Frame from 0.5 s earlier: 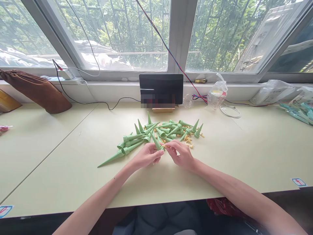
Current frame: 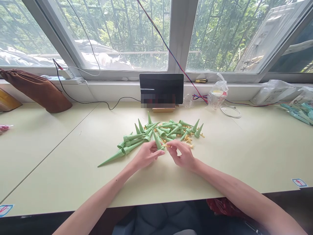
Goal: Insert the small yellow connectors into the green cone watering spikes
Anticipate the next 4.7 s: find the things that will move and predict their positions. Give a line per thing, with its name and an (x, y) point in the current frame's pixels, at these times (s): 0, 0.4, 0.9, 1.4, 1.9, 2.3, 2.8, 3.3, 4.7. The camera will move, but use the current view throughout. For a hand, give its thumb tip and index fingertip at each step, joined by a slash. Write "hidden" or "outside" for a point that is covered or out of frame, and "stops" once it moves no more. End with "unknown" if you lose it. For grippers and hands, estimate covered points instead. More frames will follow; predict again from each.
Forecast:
left hand: (165, 151)/(166, 148) (165, 152)/(167, 148) (166, 153)/(166, 149) (166, 152)/(166, 148) (166, 151)/(166, 147) (165, 153)/(164, 148) (164, 152)/(163, 147) (163, 149)/(165, 145) (162, 146)/(161, 139)

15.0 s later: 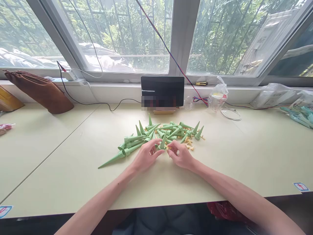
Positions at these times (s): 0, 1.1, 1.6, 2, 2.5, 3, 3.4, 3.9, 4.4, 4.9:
right hand: (169, 151)/(168, 150) (167, 150)/(168, 151) (167, 149)/(168, 150) (167, 149)/(168, 152) (168, 148)/(170, 153) (168, 148)/(170, 154) (168, 148)/(169, 154) (168, 148)/(169, 143) (168, 148)/(167, 144) (167, 148)/(165, 144)

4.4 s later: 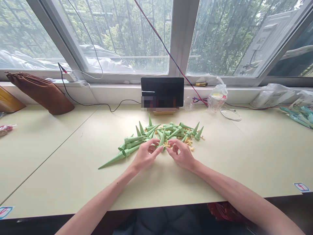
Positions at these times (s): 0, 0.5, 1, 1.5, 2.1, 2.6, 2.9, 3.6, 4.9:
green cone watering spike: (162, 140) (162, 139) (163, 139) (164, 141) (165, 143) stops
right hand: (168, 149)/(168, 144) (167, 148)/(165, 144) (169, 148)/(165, 146) (168, 149)/(166, 149) (168, 151)/(166, 153) stops

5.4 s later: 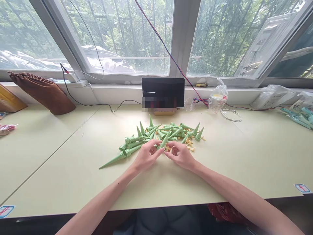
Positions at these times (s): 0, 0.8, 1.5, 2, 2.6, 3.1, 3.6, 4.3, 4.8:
right hand: (165, 153)/(166, 149) (168, 151)/(167, 151) (169, 151)/(168, 153) (168, 151)/(169, 153) (166, 153)/(170, 155) (167, 151)/(170, 154) (168, 149)/(170, 155) (167, 149)/(169, 148) (168, 149)/(165, 146)

